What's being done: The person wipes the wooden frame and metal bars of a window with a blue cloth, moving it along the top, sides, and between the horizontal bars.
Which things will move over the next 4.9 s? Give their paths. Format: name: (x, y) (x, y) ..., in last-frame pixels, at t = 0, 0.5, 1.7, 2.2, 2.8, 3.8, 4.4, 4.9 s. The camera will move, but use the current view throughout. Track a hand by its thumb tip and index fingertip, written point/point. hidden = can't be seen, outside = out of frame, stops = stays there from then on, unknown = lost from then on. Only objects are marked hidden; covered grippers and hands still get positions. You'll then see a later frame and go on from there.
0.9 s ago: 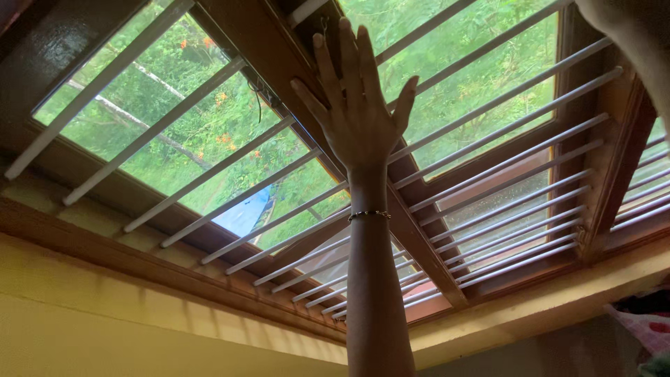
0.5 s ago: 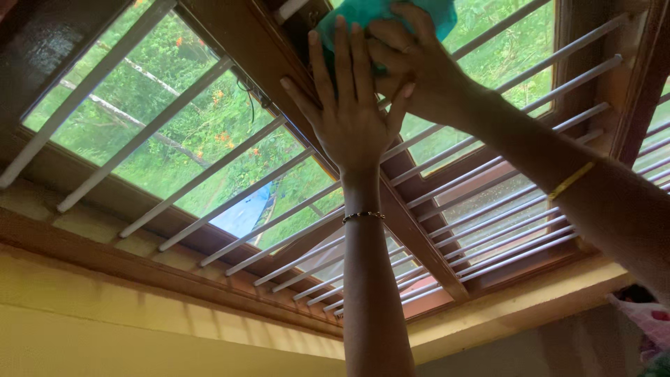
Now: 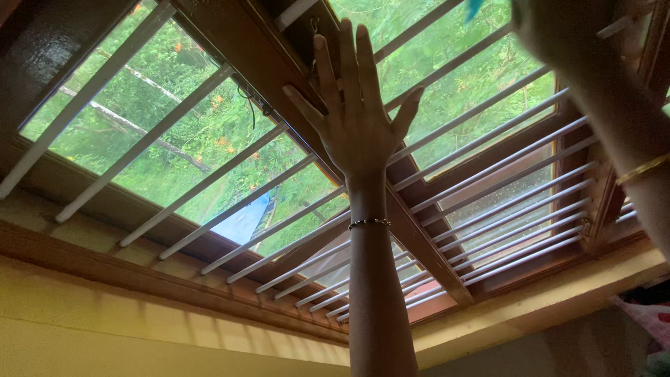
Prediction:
blue-green cloth: (474, 8) (413, 56) hidden (423, 96) (537, 16) (616, 44) (433, 127) (549, 64)
left hand: (417, 78)/(361, 31) (414, 97)/(359, 31) (399, 83)/(362, 39) (424, 105)/(366, 44) (401, 87)/(366, 47) (390, 122)/(374, 93) (435, 171)/(390, 118) (404, 145)/(380, 115)
right hand: (423, 76)/(407, 67) (387, 124)/(372, 109) unknown

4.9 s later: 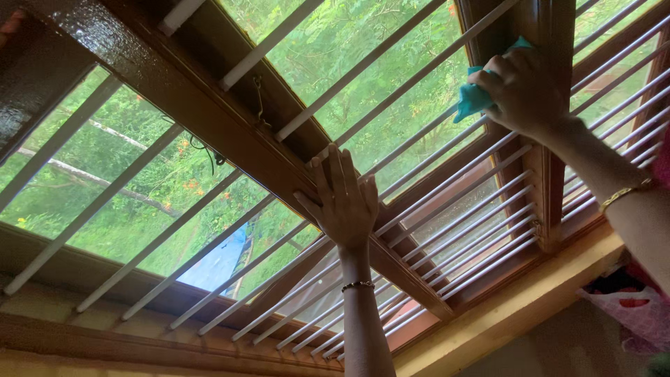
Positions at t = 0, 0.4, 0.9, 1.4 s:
blue-green cloth: (482, 92) (389, 152) (476, 91) (378, 177)
left hand: (368, 174)/(343, 149) (383, 182)/(344, 149) (368, 181)/(341, 154) (384, 192)/(346, 156)
right hand: (480, 107)/(474, 80) (358, 185)/(355, 166) (468, 111)/(462, 93) (378, 218)/(359, 206)

